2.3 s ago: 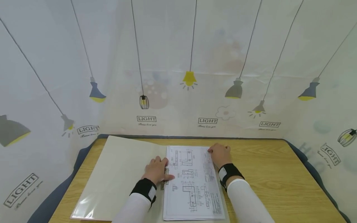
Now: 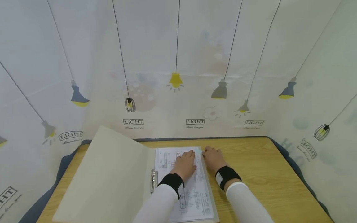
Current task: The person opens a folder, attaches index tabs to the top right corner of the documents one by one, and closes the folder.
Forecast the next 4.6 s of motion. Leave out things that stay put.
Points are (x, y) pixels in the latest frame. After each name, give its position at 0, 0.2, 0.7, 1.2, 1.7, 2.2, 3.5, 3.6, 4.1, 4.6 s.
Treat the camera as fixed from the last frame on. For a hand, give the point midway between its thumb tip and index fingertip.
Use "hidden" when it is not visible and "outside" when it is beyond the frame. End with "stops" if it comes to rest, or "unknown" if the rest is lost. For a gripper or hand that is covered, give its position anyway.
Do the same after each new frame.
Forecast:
left hand: (195, 157) (199, 158) (199, 158) (199, 158) (199, 158) (197, 159) (160, 170) stops

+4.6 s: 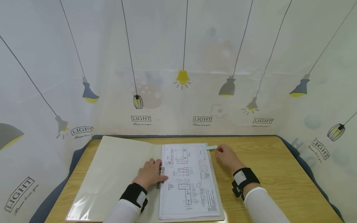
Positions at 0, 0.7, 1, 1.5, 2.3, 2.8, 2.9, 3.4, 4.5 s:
technical drawing sheet: (187, 179) (187, 179) (187, 179) (187, 179) (187, 179) (185, 175) (184, 171) (155, 177) (141, 179)
left hand: (166, 167) (165, 167) (165, 167) (166, 167) (200, 201) (190, 179) (186, 175) (146, 177) (125, 201)
right hand: (214, 150) (214, 173) stops

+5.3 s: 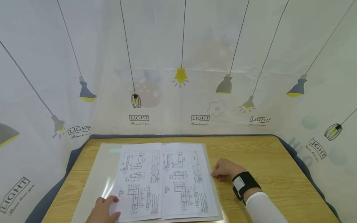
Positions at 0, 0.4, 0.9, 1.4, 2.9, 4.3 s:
left hand: (123, 203) (124, 200) (162, 191) (184, 168) (166, 171) (166, 171)
right hand: (213, 173) (213, 173) (213, 173) (213, 173) (212, 173) outside

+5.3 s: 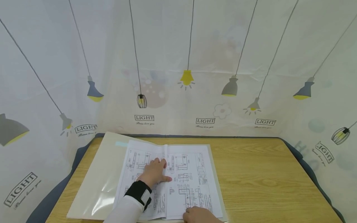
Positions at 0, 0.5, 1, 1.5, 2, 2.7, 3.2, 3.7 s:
left hand: (170, 171) (174, 173) (183, 191) (182, 196) stops
right hand: outside (190, 200) (191, 194) (189, 197) (190, 197) (190, 194) (190, 192) (190, 189)

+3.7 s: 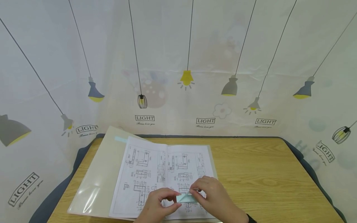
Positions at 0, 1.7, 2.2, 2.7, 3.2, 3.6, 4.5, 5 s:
light blue index tab: (186, 195) (192, 183) (192, 183) (195, 181) (199, 174) (201, 176) (201, 177) (203, 164)
left hand: (182, 195) outside unknown
right hand: (189, 188) (195, 179) (193, 181) (196, 178) (202, 172) (203, 173) (201, 172) (204, 160)

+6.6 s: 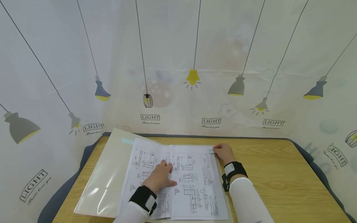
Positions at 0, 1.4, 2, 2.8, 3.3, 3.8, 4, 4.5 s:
left hand: (176, 176) (175, 176) (175, 176) (176, 176) (175, 176) (188, 167) (194, 162) (206, 158)

